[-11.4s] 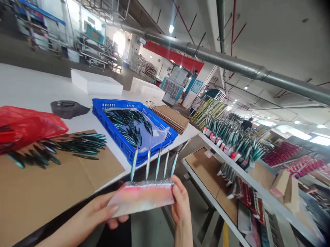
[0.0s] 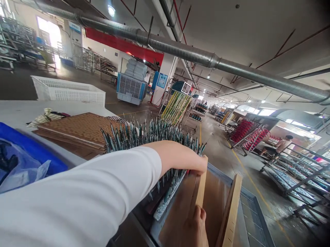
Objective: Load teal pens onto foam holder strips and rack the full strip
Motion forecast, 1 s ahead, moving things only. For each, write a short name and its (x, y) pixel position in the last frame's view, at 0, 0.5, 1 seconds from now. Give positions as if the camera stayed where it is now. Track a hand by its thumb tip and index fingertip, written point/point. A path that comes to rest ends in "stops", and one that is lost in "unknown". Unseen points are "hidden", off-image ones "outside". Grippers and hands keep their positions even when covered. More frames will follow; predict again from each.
long wooden block: (200, 187) (192, 190) (194, 186)
right hand: (194, 218)/(190, 207) (182, 214)/(180, 203) (180, 206)/(182, 204)

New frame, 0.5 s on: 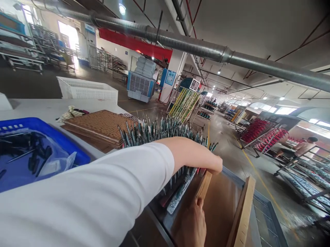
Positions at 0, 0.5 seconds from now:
right hand: (193, 210)/(190, 199) (191, 202)/(192, 200)

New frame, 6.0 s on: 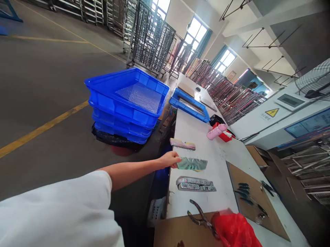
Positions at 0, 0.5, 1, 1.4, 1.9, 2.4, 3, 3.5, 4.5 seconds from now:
pale green foam holder strip: (192, 164) outside outside outside outside outside outside outside outside
left hand: (181, 159)/(179, 161) outside outside outside outside outside outside (206, 239)/outside outside

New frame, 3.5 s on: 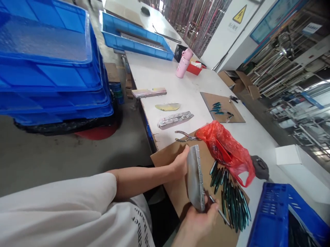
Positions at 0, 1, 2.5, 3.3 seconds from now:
pale green foam holder strip: (195, 178) (189, 193) (194, 192) (194, 192)
teal pen: (219, 211) (244, 195) (221, 184) (221, 184)
left hand: (188, 145)/(200, 153) (202, 180)/(198, 189) (205, 183)/(198, 179) (205, 184)/(198, 179)
right hand: (217, 203)/(218, 197) (237, 190)/(237, 185) (223, 185)/(220, 180) (221, 184)/(220, 179)

